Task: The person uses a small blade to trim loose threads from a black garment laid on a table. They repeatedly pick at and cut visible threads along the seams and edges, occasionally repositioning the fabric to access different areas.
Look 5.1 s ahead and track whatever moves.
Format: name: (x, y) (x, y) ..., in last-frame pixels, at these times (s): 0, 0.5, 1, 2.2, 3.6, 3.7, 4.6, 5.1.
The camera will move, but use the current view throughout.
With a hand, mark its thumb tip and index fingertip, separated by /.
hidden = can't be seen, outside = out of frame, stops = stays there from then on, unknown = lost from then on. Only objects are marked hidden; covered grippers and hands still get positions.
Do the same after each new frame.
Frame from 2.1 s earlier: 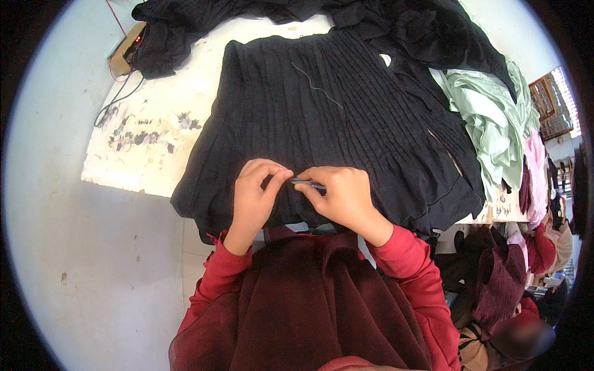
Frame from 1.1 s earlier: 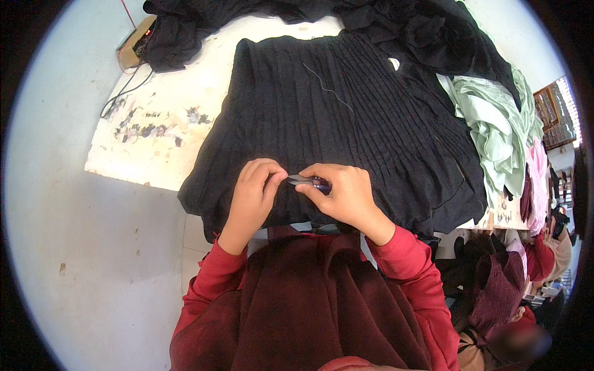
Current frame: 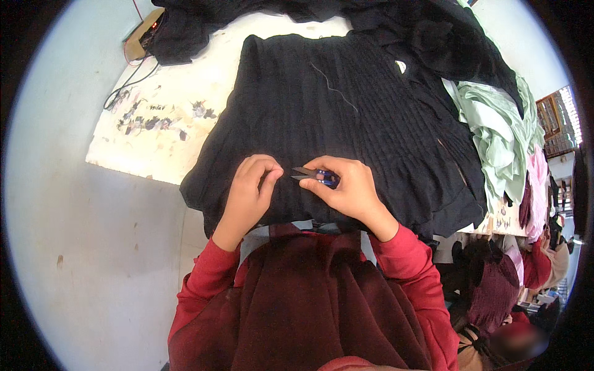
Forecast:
blue thread snips: (316, 175) (303, 179) (346, 162) (301, 183) (359, 159) (358, 158) (362, 164) (335, 179)
left hand: (276, 171)/(274, 170) (276, 170)/(275, 170) (265, 180)/(262, 163) (271, 177)/(269, 176) (299, 183)/(293, 175) (287, 174)/(281, 173) (276, 199)/(274, 180) (264, 187)/(263, 183)
right hand: (303, 184)/(309, 168) (292, 184)/(298, 176) (329, 166)/(338, 155) (290, 187)/(297, 181) (339, 157)/(348, 145) (339, 158)/(347, 147) (349, 165)/(353, 156) (320, 190)/(321, 170)

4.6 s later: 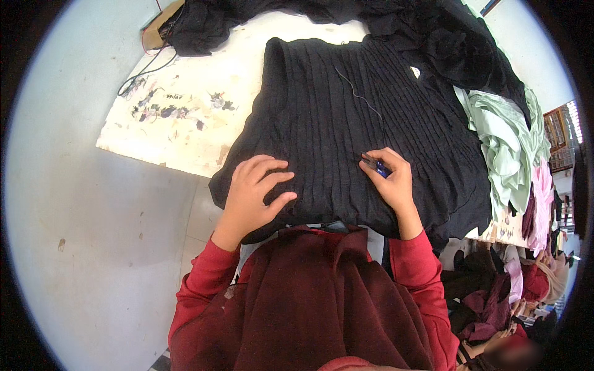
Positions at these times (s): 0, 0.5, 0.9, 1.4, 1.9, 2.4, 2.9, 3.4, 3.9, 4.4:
blue thread snips: (375, 165) (349, 177) (306, 186) (311, 179) (297, 181) (319, 169) (295, 181) (304, 175) (322, 164) (301, 172)
left hand: (290, 194)/(289, 174) (279, 181)/(277, 177) (278, 178)/(278, 177) (273, 173)/(271, 171) (254, 165)/(258, 165) (276, 181)/(272, 175) (266, 173)/(264, 171) (243, 167)/(242, 161) (265, 185)/(262, 182) (267, 184)/(267, 179)
right hand: (362, 165)/(366, 157) (334, 187)/(336, 168) (297, 191)/(301, 182) (299, 183)/(306, 175) (286, 186)/(292, 176) (302, 174)/(310, 162) (283, 187)/(291, 177) (288, 177)/(295, 168) (305, 169)/(310, 157) (286, 182)/(292, 166)

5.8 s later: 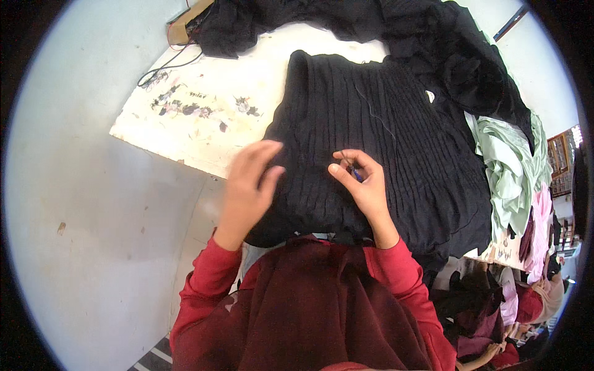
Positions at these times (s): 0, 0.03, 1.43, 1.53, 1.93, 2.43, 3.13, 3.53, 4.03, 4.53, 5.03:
blue thread snips: (352, 168) (351, 171) (359, 166) (361, 155) (370, 170) (368, 170) (311, 184) (294, 187) (294, 186) (294, 185) (343, 126)
left hand: (277, 169)/(277, 146) (285, 168)/(284, 147) (239, 87)/(232, 72) (248, 97)/(245, 89) (249, 151)/(247, 138) (235, 164)/(232, 161) (264, 179)/(263, 177) (265, 179)/(263, 177) (264, 179)/(263, 178) (260, 175)/(258, 172) (259, 139)/(255, 127)
right hand: (327, 168)/(333, 156) (327, 168)/(333, 157) (335, 160)/(337, 157) (340, 155)/(341, 151) (350, 166)/(349, 163) (347, 168)/(347, 164) (297, 193)/(299, 174) (286, 190)/(291, 184) (286, 189)/(292, 183) (286, 187)/(292, 180) (319, 125)/(335, 134)

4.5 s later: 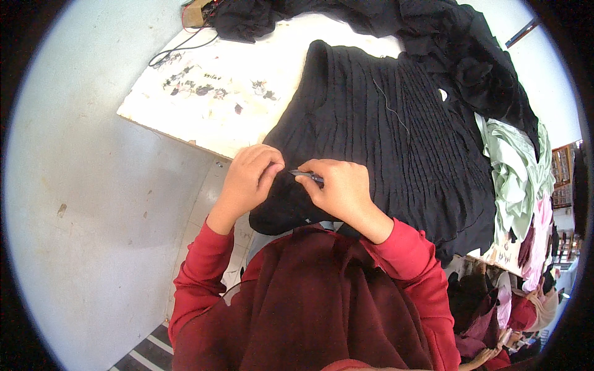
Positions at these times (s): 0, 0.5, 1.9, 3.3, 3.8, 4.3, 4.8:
black pleated garment: (371, 147) (373, 153) (436, 76) (363, 154) (376, 136) (374, 131) (370, 127)
blue thread snips: (308, 175) (360, 120) hidden (428, 164) (446, 173) (432, 154) (455, 141)
left hand: (274, 163)/(272, 160) (274, 127)/(270, 115) unknown
right hand: (300, 176)/(306, 170) (336, 116)/(350, 127) (557, 96)/(558, 94) (418, 164)/(424, 156) (430, 171)/(433, 159) (415, 157)/(413, 149) (434, 136)/(434, 131)

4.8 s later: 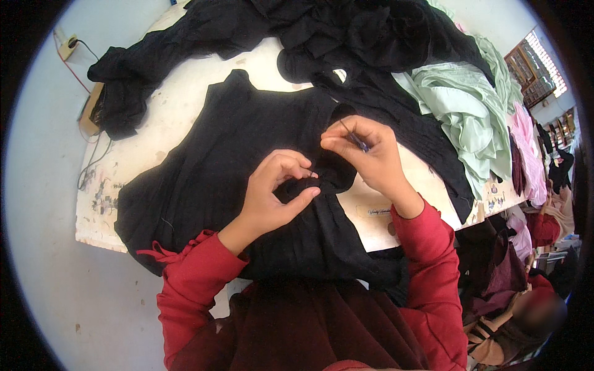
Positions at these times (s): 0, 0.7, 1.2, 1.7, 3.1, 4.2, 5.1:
black pleated garment: (243, 181) (247, 180) (246, 182) (251, 188) (252, 182) (252, 181) (255, 189)
blue thread snips: (355, 138) (345, 178) (340, 176) (371, 192) (351, 236) (416, 175) (401, 179)
left hand: (313, 189)/(297, 180) (315, 194)/(319, 162) (315, 193)/(318, 159) (285, 189)/(269, 154) (285, 206)/(304, 206) (280, 208)/(302, 206) (187, 157)/(168, 148)
right hand: (324, 148)/(322, 143) (330, 188)/(332, 171) (321, 181)/(325, 170) (348, 195)/(339, 177) (328, 219)/(336, 213) (383, 167)/(393, 149) (382, 174)/(388, 153)

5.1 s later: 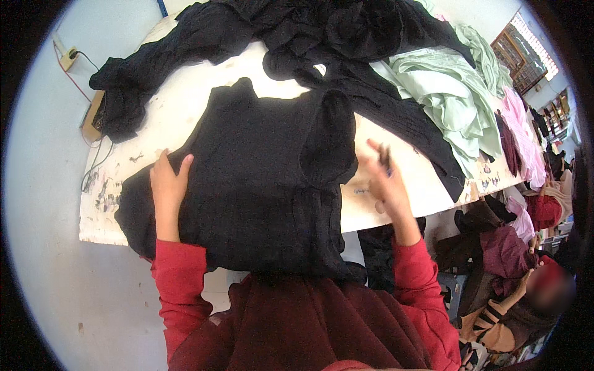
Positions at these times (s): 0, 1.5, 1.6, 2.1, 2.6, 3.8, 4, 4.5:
black pleated garment: (251, 185) (248, 168) (249, 169) (246, 170) stops
blue thread snips: (384, 160) (355, 178) (359, 177) (345, 176) (346, 180) (339, 182) (340, 182) (344, 180)
left hand: (183, 154)/(166, 147) (307, 249)/(313, 220) (305, 253)/(308, 224) (335, 258)/(339, 226) (338, 260)/(346, 230) (349, 238)/(337, 202) stops
right hand: (365, 155)/(370, 137) (338, 180)/(341, 167) (345, 181)/(348, 168) (335, 183)/(337, 168) (337, 187)/(338, 176) stops

